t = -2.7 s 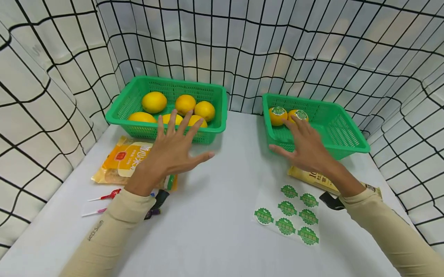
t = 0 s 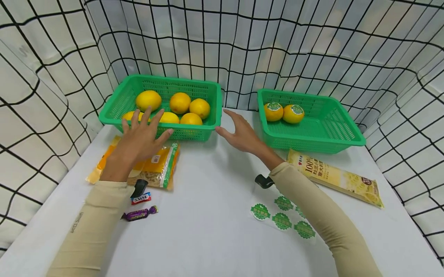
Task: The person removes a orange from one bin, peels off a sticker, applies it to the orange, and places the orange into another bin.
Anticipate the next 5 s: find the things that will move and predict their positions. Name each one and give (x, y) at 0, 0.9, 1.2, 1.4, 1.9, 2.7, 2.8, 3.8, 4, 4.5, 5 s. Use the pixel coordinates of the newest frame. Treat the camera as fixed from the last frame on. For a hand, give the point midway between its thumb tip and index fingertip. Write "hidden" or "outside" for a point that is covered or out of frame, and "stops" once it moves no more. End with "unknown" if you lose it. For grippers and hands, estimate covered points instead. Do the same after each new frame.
yellow-orange citrus fruit: (200, 109) (200, 109) (200, 109) (199, 109) (199, 109) (189, 125) (193, 152) (214, 174) stops
left hand: (160, 120) (186, 96) (194, 103) (199, 107) (199, 110) (186, 121) (190, 147) (210, 174) stops
right hand: (213, 119) (206, 118) (205, 118) (206, 119) (206, 119) (207, 117) (208, 117) (228, 135) (240, 153) (253, 208) (254, 206)

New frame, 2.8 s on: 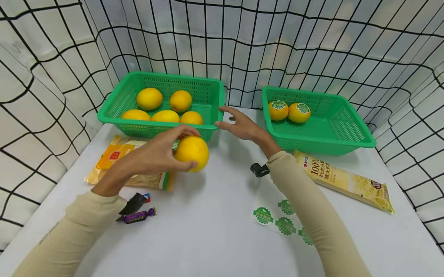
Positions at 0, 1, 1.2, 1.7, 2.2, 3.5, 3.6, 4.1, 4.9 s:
yellow-orange citrus fruit: (192, 154) (214, 176) (214, 176) (210, 176) (212, 178) (213, 179) stops
round green sticker: (263, 215) (263, 215) (263, 215) (263, 215) (261, 216) (216, 173) (216, 172) stops
left hand: (190, 147) (211, 175) (209, 175) (206, 175) (207, 175) (203, 174) (203, 175) (203, 172) (203, 171)
right hand: (210, 115) (230, 134) (243, 154) (255, 211) (257, 210) (212, 168) stops

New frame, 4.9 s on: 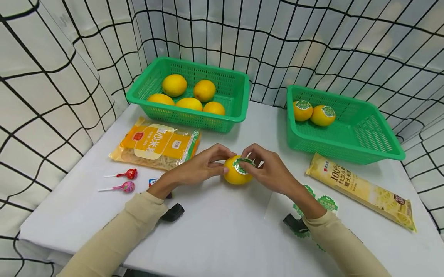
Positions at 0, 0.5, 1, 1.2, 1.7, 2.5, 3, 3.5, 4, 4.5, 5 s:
right hand: (233, 161) (234, 165) (240, 168) (240, 169) (239, 165) (236, 169) (238, 165) (236, 161) stops

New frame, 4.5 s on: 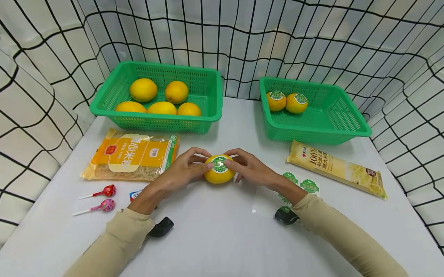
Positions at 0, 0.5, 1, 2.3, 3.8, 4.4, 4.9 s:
yellow-orange citrus fruit: (219, 169) (222, 168) (243, 168) (332, 99) (324, 109) stops
round green sticker: (220, 165) (224, 164) (247, 164) (332, 99) hidden (327, 104) (327, 104)
left hand: (204, 161) (205, 158) (206, 151) (260, 109) (260, 111) (260, 112) (230, 109)
right hand: (216, 160) (215, 159) (231, 158) (317, 94) (311, 105) (315, 107) (305, 100)

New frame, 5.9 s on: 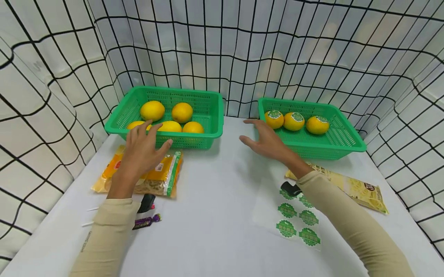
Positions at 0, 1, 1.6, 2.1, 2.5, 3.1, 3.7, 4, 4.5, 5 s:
yellow-orange citrus fruit: (182, 112) (182, 112) (182, 112) (181, 109) (176, 98) (207, 173) (210, 177) stops
left hand: (159, 134) (175, 101) (182, 107) (183, 104) (174, 91) (201, 167) (207, 175) (208, 173) stops
right hand: (234, 129) (208, 122) (207, 123) (207, 123) (207, 123) (213, 122) (256, 165) (276, 185) stops

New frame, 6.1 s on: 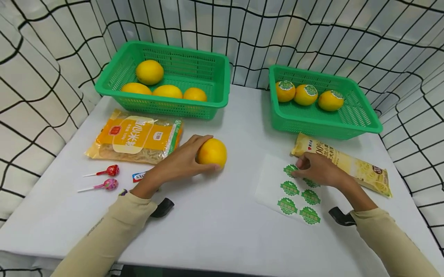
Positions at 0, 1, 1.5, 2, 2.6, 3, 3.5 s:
round green sticker: (291, 171) (280, 159) (224, 153) (222, 153) (224, 148) (223, 153) (221, 151)
right hand: (285, 170) (276, 158) (221, 150) (218, 148) (218, 148) (214, 150) (216, 146)

